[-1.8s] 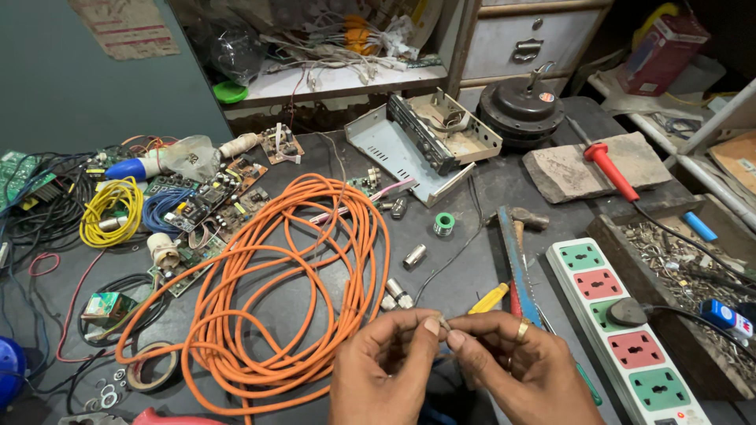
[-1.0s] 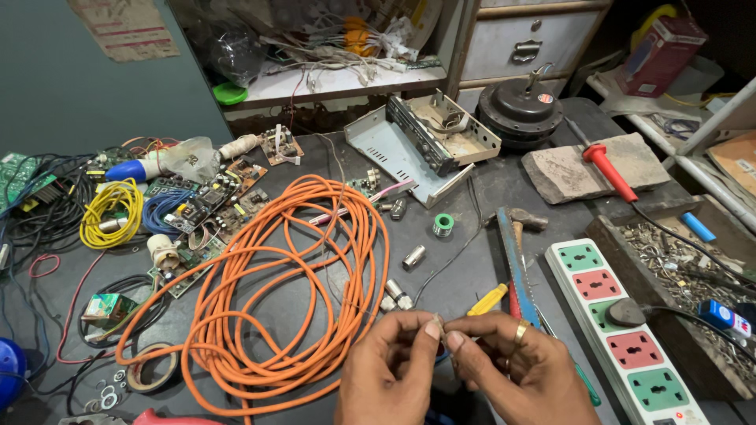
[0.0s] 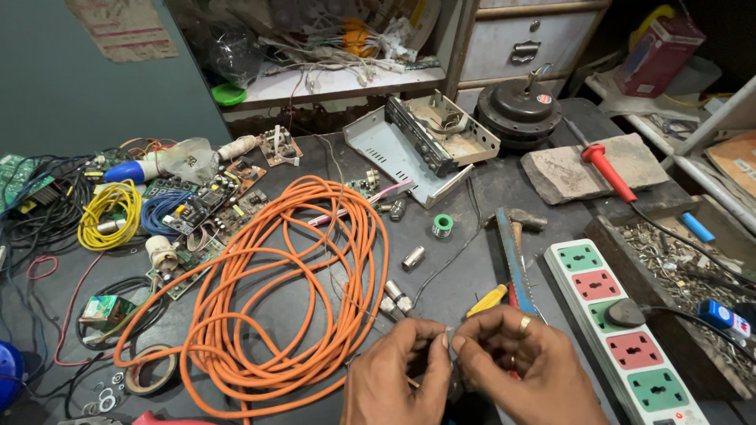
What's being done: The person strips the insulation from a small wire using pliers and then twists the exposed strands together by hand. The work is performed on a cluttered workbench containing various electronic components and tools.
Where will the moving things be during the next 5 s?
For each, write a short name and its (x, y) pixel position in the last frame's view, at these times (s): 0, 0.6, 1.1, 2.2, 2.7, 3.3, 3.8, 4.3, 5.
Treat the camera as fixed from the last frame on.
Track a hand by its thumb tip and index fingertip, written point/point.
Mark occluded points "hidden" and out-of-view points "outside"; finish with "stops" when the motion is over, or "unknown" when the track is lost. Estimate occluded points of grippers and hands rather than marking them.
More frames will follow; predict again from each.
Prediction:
green-handled screwdriver: (581, 378) (581, 378) (581, 378) (581, 378) (581, 378) (575, 336) (571, 310) (497, 347) (507, 352)
left hand: (444, 342)/(436, 332) (441, 355)/(442, 332) (443, 350)/(444, 335) (453, 345)/(450, 325) (427, 319)/(424, 314) (420, 322)/(419, 320) (419, 324)/(414, 323) stops
right hand: (461, 349)/(461, 338) (467, 341)/(455, 347) (462, 335)/(459, 335) (471, 349)/(470, 338) (454, 351)/(444, 338) (521, 324)/(528, 307) (560, 303)/(557, 281) (486, 353)/(466, 341) (482, 353)/(461, 338)

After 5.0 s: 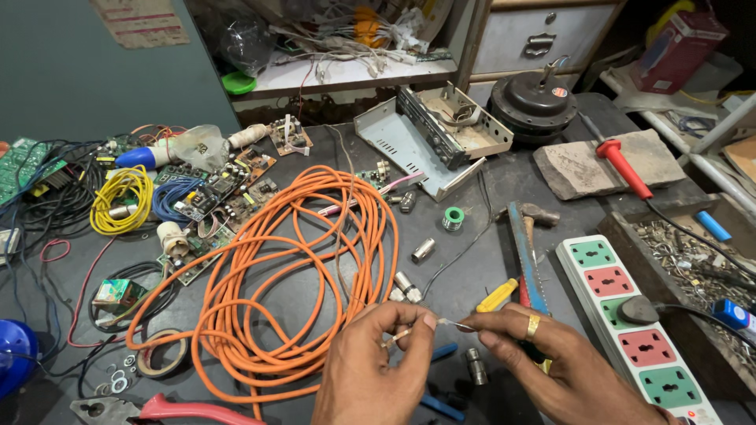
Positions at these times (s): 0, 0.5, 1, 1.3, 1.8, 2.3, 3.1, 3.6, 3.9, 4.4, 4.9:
green-handled screwdriver: (524, 344) (528, 346) (527, 346) (526, 347) (526, 349) (513, 350) hidden hidden hidden (508, 339) (510, 328)
left hand: (430, 320)/(426, 317) (431, 321)/(423, 316) (436, 323)/(425, 321) (438, 323)/(427, 321) (437, 327)/(431, 324) (439, 324)/(436, 322) (446, 332)/(440, 335) (454, 328)/(453, 331) (427, 316)/(427, 315) (433, 318)/(435, 314) (449, 321)/(446, 315)
right hand: (491, 347)/(469, 332) (494, 352)/(474, 333) (492, 351)/(472, 332) (492, 354)/(471, 336) (487, 354)/(473, 340) (479, 351)/(472, 342) (467, 340)/(483, 349) (477, 345)/(500, 367) (463, 378)/(492, 387) (468, 337)/(459, 337) (474, 332)/(471, 333)

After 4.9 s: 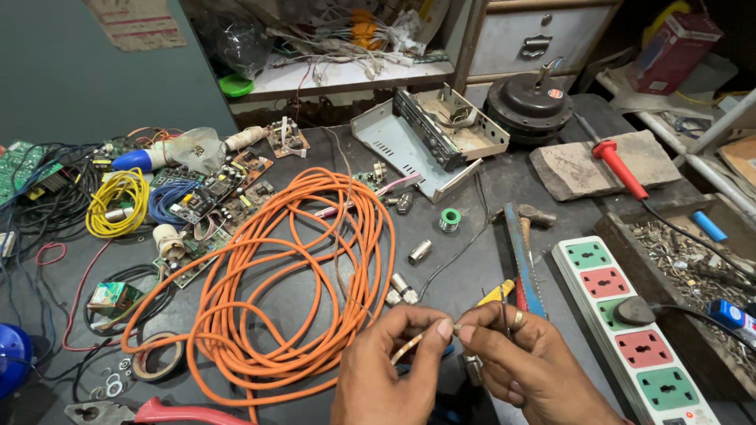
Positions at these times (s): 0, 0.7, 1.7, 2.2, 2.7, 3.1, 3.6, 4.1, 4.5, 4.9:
green-handled screwdriver: (507, 329) (516, 351) (505, 354) (497, 354) (494, 354) (501, 354) (495, 357) (495, 356) (496, 355) (502, 356)
left hand: (445, 323)/(443, 316) (427, 314)/(430, 317) (429, 318)/(431, 324) (434, 318)/(430, 326) (429, 317)/(426, 320) (431, 318)/(427, 326) (432, 320)/(426, 326) (435, 320)/(431, 327) (439, 320)/(431, 327) (432, 319)/(428, 326)
right hand: (471, 334)/(468, 335) (473, 329)/(456, 322) (461, 343)/(453, 318) (463, 347)/(455, 321) (460, 349)/(452, 322) (465, 349)/(454, 321) (464, 354)/(456, 324) (457, 344)/(453, 321) (461, 345)/(456, 324) (460, 350)/(452, 321)

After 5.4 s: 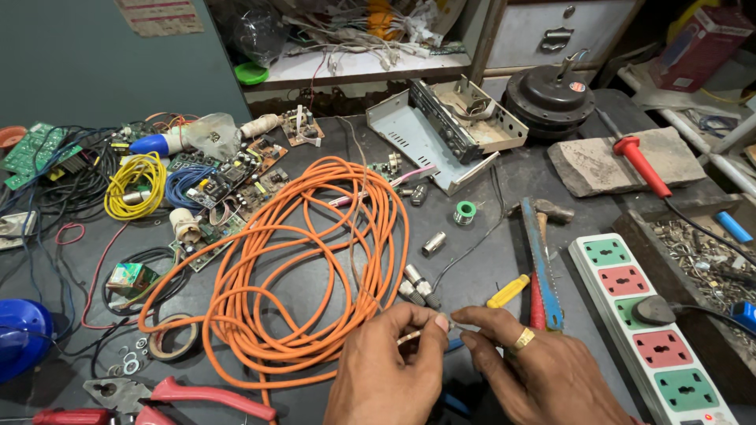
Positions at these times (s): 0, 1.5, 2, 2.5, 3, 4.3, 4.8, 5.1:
green-handled screwdriver: (509, 354) (524, 366) (521, 334) (522, 336) (530, 335) (522, 351) (527, 352) (530, 357)
left hand: (448, 314)/(434, 320) (433, 308)/(434, 304) (448, 315)/(443, 313) (455, 319)/(440, 311) (464, 330)/(459, 317) (444, 313)/(436, 313) (449, 319)/(437, 324) (449, 320)/(439, 327)
right hand: (475, 349)/(467, 317) (494, 309)/(488, 306) (475, 332)/(473, 330) (483, 331)/(479, 335) (486, 324)/(483, 328) (487, 339)/(466, 324) (482, 341)/(465, 326) (481, 345)/(461, 330)

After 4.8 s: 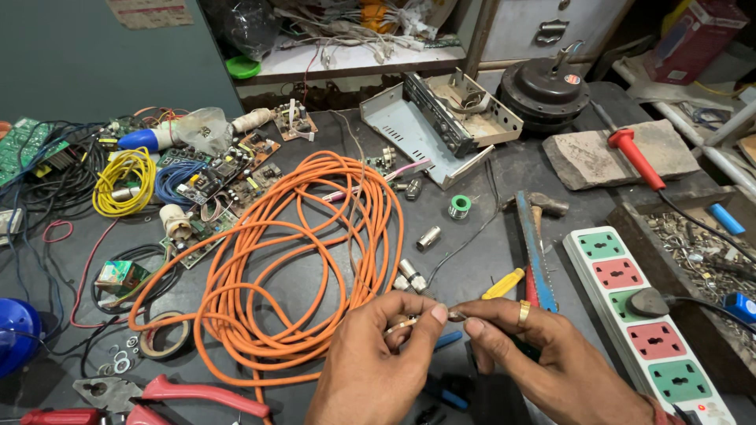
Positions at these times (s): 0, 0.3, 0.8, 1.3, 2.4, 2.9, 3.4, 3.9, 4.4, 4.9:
thin beige wire: (351, 253) (351, 253) (350, 253) (351, 253) (351, 252) (351, 254) (346, 253) (349, 247) (350, 252) (311, 272)
green-handled screwdriver: (522, 345) (525, 349) (525, 349) (530, 352) (528, 351) (526, 352) (500, 344) (491, 320) hidden hidden
left hand: (444, 312)/(432, 317) (444, 313)/(434, 321) (445, 314)/(433, 320) (443, 325)/(436, 331) (446, 322)/(437, 326) (448, 326)/(437, 332) (435, 311)/(425, 311) (429, 297)/(429, 302) (438, 298)/(444, 304) (415, 289)/(413, 290)
right hand: (477, 334)/(460, 320) (477, 338)/(457, 323) (479, 342)/(457, 331) (480, 346)/(458, 338) (478, 345)/(458, 338) (476, 352)/(459, 350) (453, 335)/(444, 328) (451, 302)/(464, 333) (465, 300)/(484, 341) (448, 354)/(462, 377)

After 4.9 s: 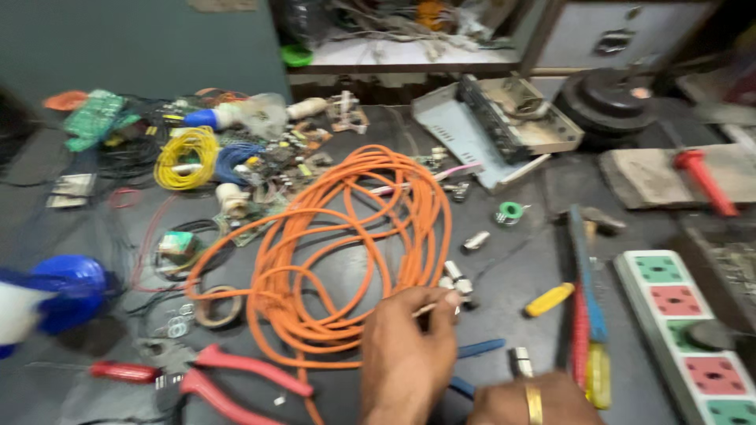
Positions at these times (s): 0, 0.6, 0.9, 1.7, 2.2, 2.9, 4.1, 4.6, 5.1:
thin beige wire: (360, 262) (399, 244) stops
green-handled screwdriver: hidden (548, 317) (558, 330) (562, 324) (566, 332) (564, 332) (559, 348) (553, 349) (537, 352)
left hand: (465, 290)/(459, 291) (474, 292)/(473, 295) (486, 301)/(482, 305) (501, 318)/(500, 301) (492, 316)/(491, 302) (501, 322)/(491, 312) (491, 312)/(483, 306) (494, 317)/(483, 307) (489, 324)/(483, 320)
right hand: (487, 359)/(498, 383) (517, 314)/(503, 299) (510, 316)/(506, 312) (523, 309)/(513, 317) (514, 323)/(505, 315) (517, 324)/(510, 314) (519, 334)/(498, 319) (514, 339)/(492, 327) (510, 344)/(495, 327)

